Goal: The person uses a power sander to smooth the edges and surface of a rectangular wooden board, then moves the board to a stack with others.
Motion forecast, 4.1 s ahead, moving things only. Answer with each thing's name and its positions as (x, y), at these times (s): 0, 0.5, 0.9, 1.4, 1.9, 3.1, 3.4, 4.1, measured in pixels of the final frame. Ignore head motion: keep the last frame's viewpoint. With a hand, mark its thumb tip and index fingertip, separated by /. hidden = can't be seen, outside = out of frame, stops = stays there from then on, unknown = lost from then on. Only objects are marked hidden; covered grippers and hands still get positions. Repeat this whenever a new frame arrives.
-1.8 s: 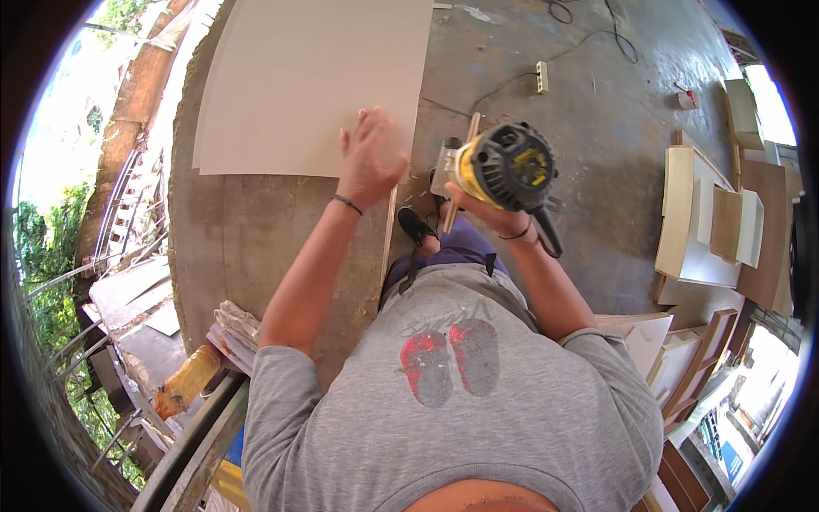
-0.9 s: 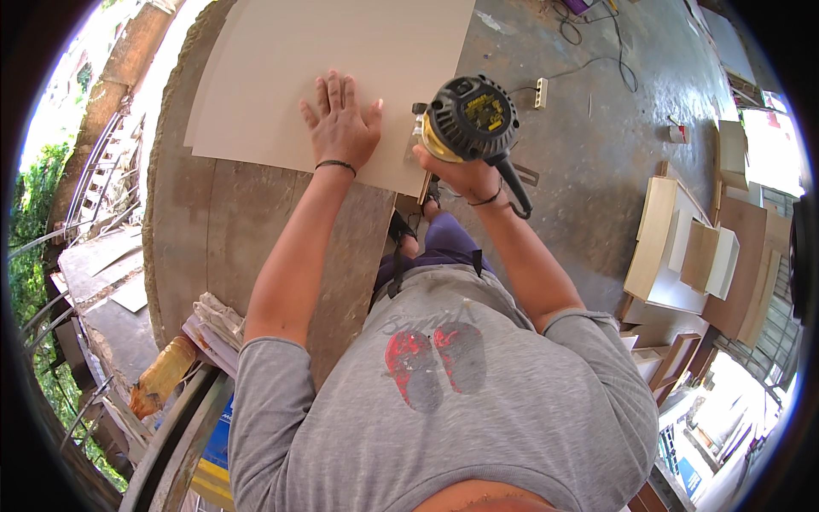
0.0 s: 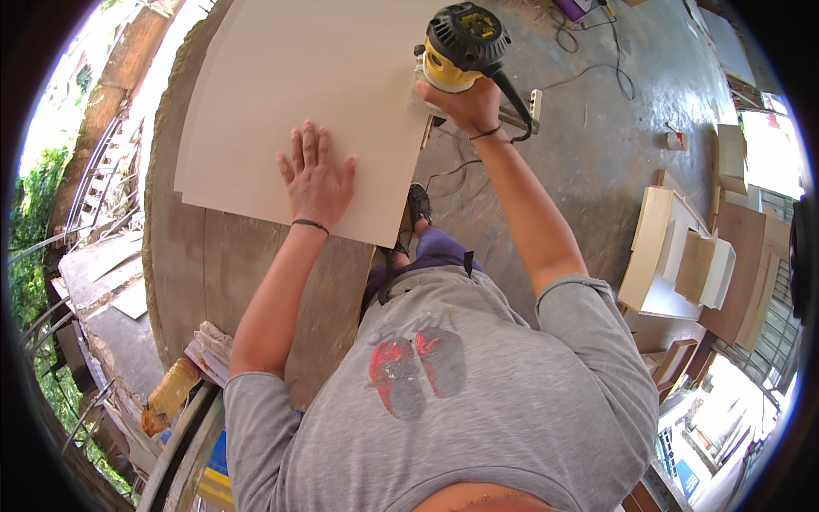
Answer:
yellow and black power trimmer: (458, 51) (467, 4) outside outside outside (634, 163) (628, 169) (549, 147)
rectangular beige wooden board: (315, 101) (315, 91) (314, 84) (320, 85) (321, 79) (297, 129) (283, 122) (316, 76)
right hand: (420, 88)/(438, 64) (436, 29)/(456, 11) (441, 1)/outside outside outside (601, 157)/(625, 145) (592, 166)/(620, 149) (500, 168)/(521, 136)

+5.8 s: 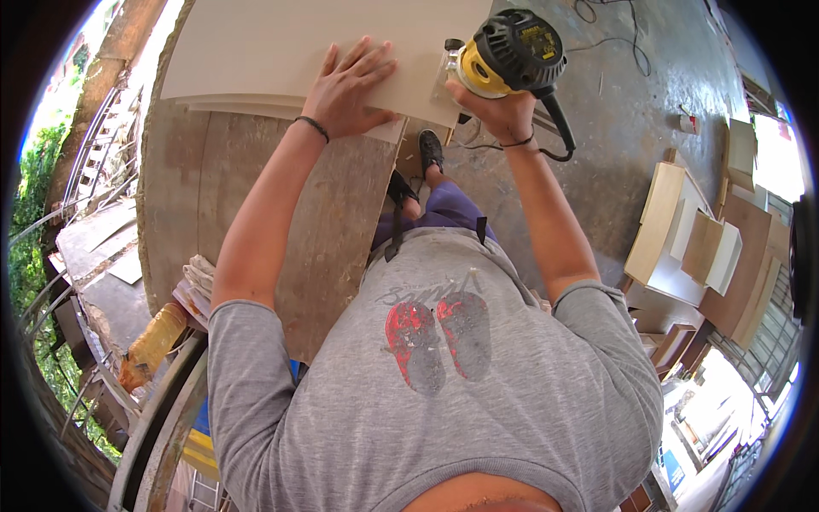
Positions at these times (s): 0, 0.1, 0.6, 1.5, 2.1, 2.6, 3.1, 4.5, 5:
yellow and black power trimmer: (502, 60) (501, 68) (495, 94) (484, 124) (556, 158) (475, 123) (502, 65) outside outside
right hand: (448, 88)/(466, 60) (447, 98)/(464, 68) (438, 122)/(451, 91) (436, 150)/(446, 120) (499, 165)/(519, 140) (430, 140)/(438, 130) (446, 97)/(459, 71) outside outside

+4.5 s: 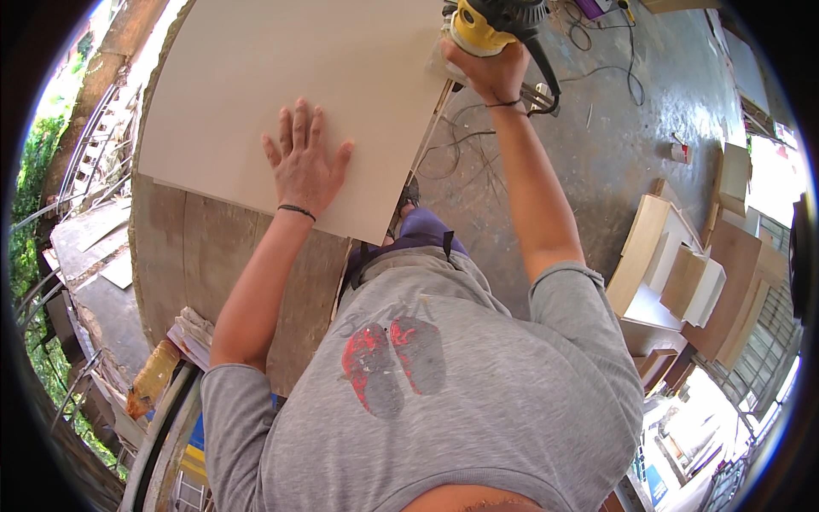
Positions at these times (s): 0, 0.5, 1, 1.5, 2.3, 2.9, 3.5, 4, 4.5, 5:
yellow and black power trimmer: (489, 19) (486, 3) outside outside (648, 208) (625, 229) (556, 201) (467, 143) (455, 136) (445, 170)
rectangular beige wooden board: hidden hidden (300, 78) (298, 82) (290, 91) (288, 115) (312, 75) (307, 87) (300, 102) (297, 105)
right hand: (443, 44)/(473, 24) (458, 16)/outside (458, 1)/outside outside (614, 185)/(651, 183) (577, 213)/(619, 197) (490, 203)/(518, 174) (416, 175)/(431, 142) (399, 169)/(417, 136) (390, 202)/(405, 170)

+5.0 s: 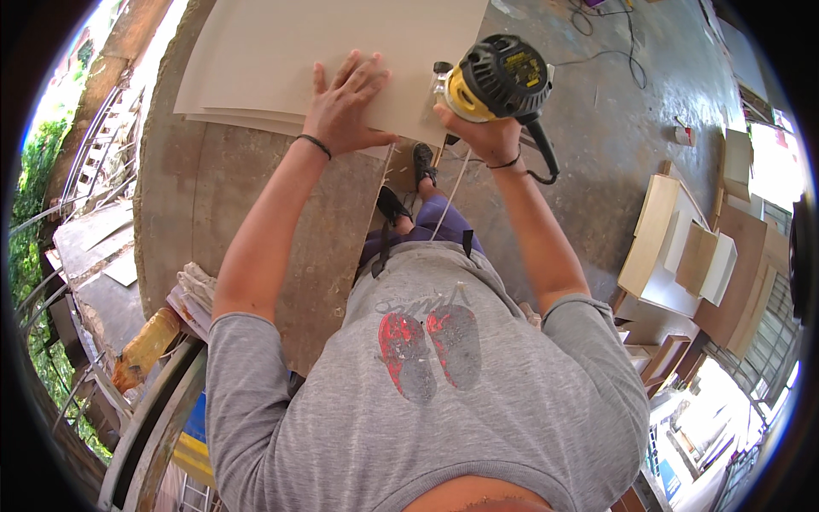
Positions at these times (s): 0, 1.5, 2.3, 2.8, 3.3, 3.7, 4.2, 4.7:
yellow and black power trimmer: (490, 83) (539, 171) (490, 91) (472, 160) (482, 131) (495, 78) (502, 32) outside
left hand: (390, 135)/(387, 73) (418, 151)/(423, 95) (402, 66)/(360, 30) (402, 68)/(357, 33) unknown
right hand: (436, 114)/(449, 85) (481, 180)/(503, 149) (432, 121)/(446, 93) (416, 186)/(427, 152) (424, 154)/(435, 122) (437, 107)/(451, 79) (450, 59)/(470, 31) (466, 6)/outside

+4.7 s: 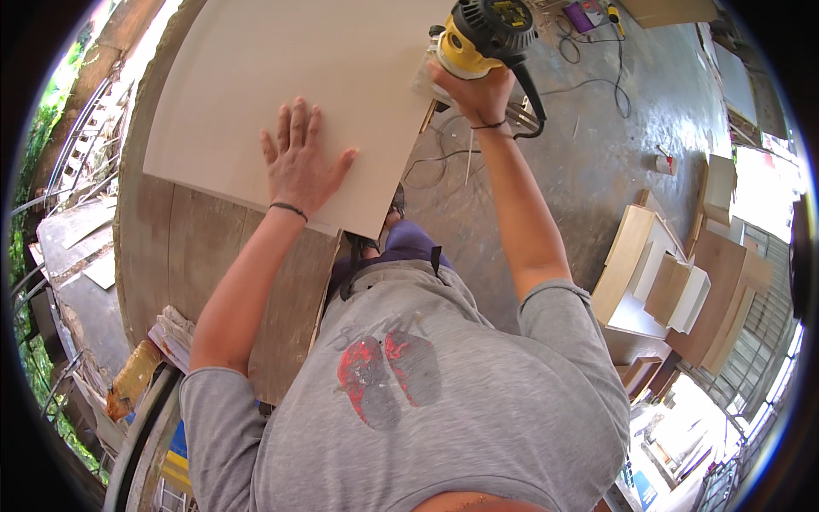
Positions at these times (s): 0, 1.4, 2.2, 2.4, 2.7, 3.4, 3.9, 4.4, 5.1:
yellow and black power trimmer: (481, 36) outside (515, 91) (460, 118) (454, 105) outside outside (613, 61) (636, 161)
rectangular beige wooden board: (305, 90) (312, 61) (314, 67) (310, 68) (313, 66) (317, 70) (315, 63) (283, 110) (313, 78)
left hand: (346, 149)/(312, 106) (331, 173)/(298, 124) (390, 197)/(376, 150) (394, 198)/(368, 141) (392, 197)/(370, 140) (385, 212)/(367, 154) (369, 221)/(354, 172) (349, 193)/(328, 149) (431, 205)/(433, 196)
right hand: (428, 68)/(458, 43) outside (459, 101)/(473, 82) (409, 142)/(419, 119) (406, 126)/(415, 109) outside outside (583, 55)/(602, 48) (609, 147)/(641, 143)

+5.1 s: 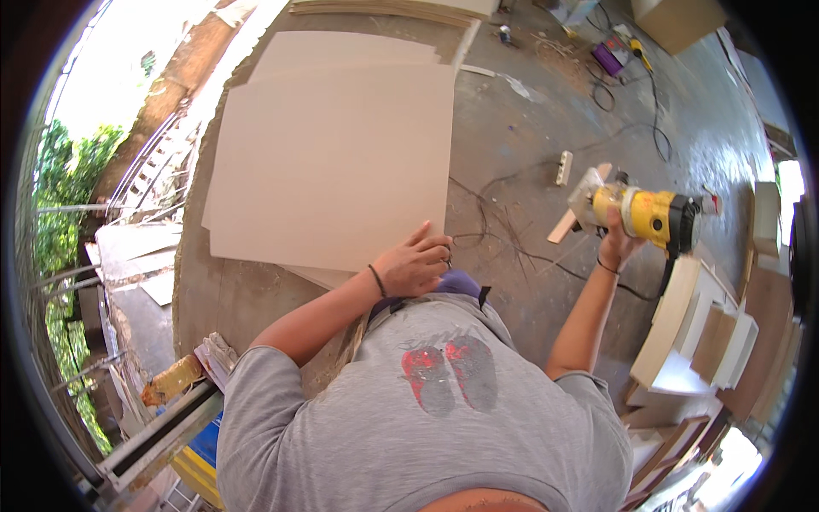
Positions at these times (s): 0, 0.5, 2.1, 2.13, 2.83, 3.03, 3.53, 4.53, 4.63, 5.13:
yellow and black power trimmer: (644, 214) (540, 191) (441, 270) (440, 277) (483, 279) (447, 252) (461, 223) (477, 87) (478, 77) (474, 48)
left hand: (437, 275)/(439, 266) (384, 270)/(378, 224) (377, 259)/(364, 204) (377, 259)/(362, 204) (392, 231)/(376, 194) (358, 193)/(328, 164) (360, 204)/(328, 173) unknown
right hand: (611, 205)/(650, 192) (486, 211)/(507, 184) (406, 293)/(412, 269) (406, 298)/(412, 273) (430, 295)/(445, 264) (405, 276)/(417, 251) (412, 245)/(420, 215) (441, 119)/(461, 94) (443, 110)/(462, 87) (444, 79)/(464, 59)

